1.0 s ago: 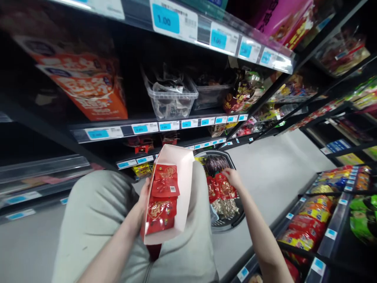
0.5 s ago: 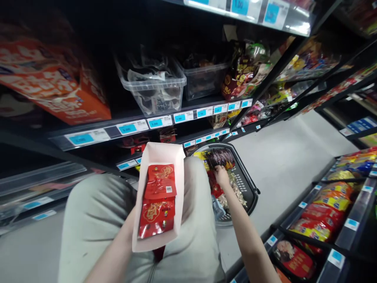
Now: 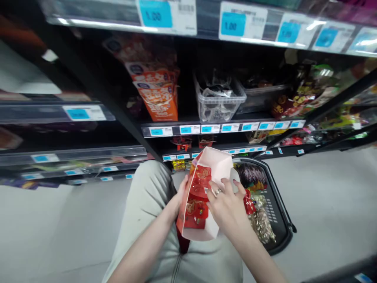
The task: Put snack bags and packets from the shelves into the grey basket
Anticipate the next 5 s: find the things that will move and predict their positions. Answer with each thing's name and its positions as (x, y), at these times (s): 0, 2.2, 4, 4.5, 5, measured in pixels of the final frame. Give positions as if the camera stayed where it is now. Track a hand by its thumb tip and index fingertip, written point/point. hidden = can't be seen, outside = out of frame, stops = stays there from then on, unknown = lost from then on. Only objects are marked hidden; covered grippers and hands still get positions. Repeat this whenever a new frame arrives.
red snack packet: (201, 182) (201, 182) (242, 199) (252, 204) (252, 204)
red snack packet: (196, 212) (195, 212) hidden (199, 202) (198, 190)
right hand: (210, 196)/(208, 195) (205, 198)/(208, 200) (245, 191)/(245, 189) (207, 214)/(205, 204) (198, 191)/(195, 180)

